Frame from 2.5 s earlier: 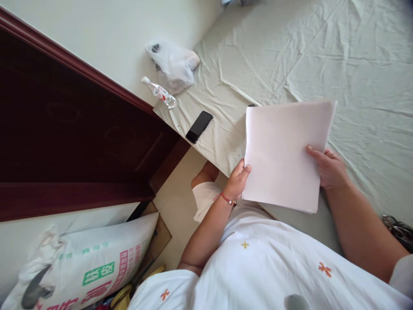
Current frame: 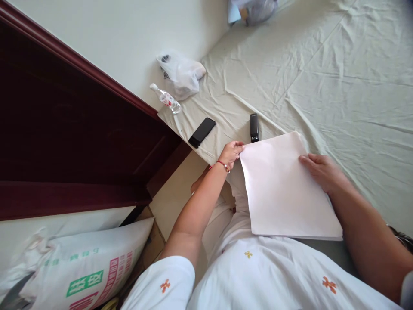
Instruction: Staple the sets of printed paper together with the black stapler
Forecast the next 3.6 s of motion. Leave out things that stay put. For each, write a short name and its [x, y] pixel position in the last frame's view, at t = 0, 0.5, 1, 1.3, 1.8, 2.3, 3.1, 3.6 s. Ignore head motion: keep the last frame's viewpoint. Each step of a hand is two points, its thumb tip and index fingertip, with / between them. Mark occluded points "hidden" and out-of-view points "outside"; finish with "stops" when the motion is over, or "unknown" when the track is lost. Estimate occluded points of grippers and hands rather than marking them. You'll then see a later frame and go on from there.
stack of white printed paper: [285, 189] [287, 182] [277, 181] [275, 183] [277, 186] stops
left hand: [244, 148]/[243, 146] [249, 143]/[250, 141] unknown
right hand: [297, 161]/[296, 166] [298, 153]/[302, 159] [293, 148]/[293, 147] [290, 147]/[286, 147] [285, 135]/[285, 121] [262, 143]/[255, 140] [250, 144]/[250, 149] [255, 137]/[258, 145]

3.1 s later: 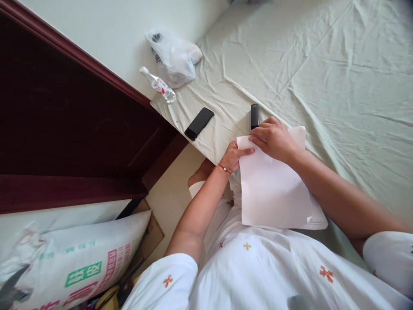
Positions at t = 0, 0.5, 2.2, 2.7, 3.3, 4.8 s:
stack of white printed paper: [276, 181] [278, 181] [289, 168] [290, 168] [291, 168] [296, 164]
left hand: [257, 150]/[253, 143] [258, 152]/[259, 158] [263, 148]/[257, 165] [267, 155]/[256, 171] [265, 156]/[267, 165] unknown
right hand: [251, 136]/[250, 142] [257, 129]/[260, 138] [264, 121]/[268, 127] [263, 123]/[262, 125] [251, 128]/[244, 117] [294, 125]/[305, 115]

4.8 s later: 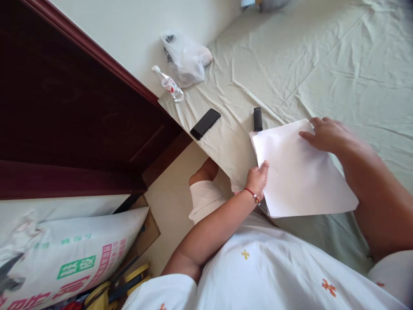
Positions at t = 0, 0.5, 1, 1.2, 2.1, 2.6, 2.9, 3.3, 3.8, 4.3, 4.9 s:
stack of white printed paper: [299, 171] [294, 167] [300, 166] [300, 166] [302, 165] [309, 177] [318, 175] [278, 142] [260, 136] [258, 179] [288, 177]
right hand: [299, 132]/[309, 123] [315, 171]/[317, 158] [343, 154]/[331, 158] [326, 175]/[330, 169] [328, 168]/[329, 163] [322, 168]/[320, 164] [332, 176]/[330, 174] [289, 152]/[284, 135] [289, 170]/[287, 171] [283, 196]/[281, 200] [304, 184]/[308, 193]

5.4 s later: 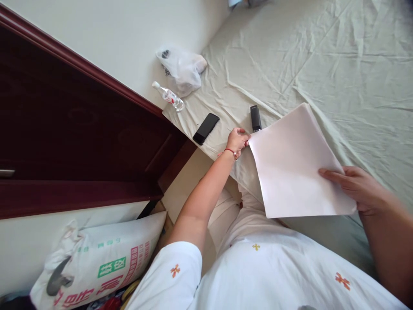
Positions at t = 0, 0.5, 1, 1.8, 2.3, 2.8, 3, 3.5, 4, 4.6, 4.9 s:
stack of white printed paper: [297, 165] hidden hidden [294, 173] [272, 169] [275, 169] [276, 167] [274, 167] [286, 173] [285, 174] [293, 174]
left hand: [250, 135]/[244, 131] [244, 130]/[248, 120] [245, 137]/[263, 123] [235, 136]/[233, 130] [247, 161]/[247, 160] [243, 163]/[245, 161] [245, 163]/[248, 161] [245, 165]/[246, 162] [260, 178]/[258, 166] [246, 164]/[250, 169] [251, 169]/[259, 178]

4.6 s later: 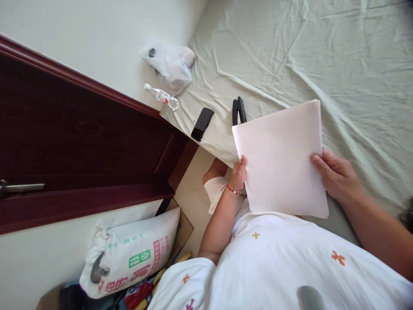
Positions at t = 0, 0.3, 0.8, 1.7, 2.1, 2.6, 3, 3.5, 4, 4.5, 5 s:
stack of white printed paper: [282, 159] [289, 159] [288, 159] [287, 158] [288, 158] [287, 158] [287, 158] [277, 152] [280, 153] [276, 149] [271, 147]
left hand: [242, 154]/[248, 159] [246, 158]/[257, 166] [245, 158]/[255, 167] [244, 158]/[255, 168] [245, 158]/[255, 166] [245, 158]/[254, 168] [244, 157]/[253, 168] [249, 157]/[246, 167] [254, 162]/[248, 170] [250, 161]/[246, 168] [248, 165]/[243, 168]
right hand: [310, 157]/[301, 156] [317, 151]/[311, 150] [315, 152]/[309, 154] [315, 153]/[310, 154] [315, 153]/[310, 153] [314, 152]/[310, 155] [316, 151]/[311, 154] [305, 159]/[302, 160] [304, 159]/[302, 160] [311, 156]/[312, 154] [314, 155]/[313, 155]

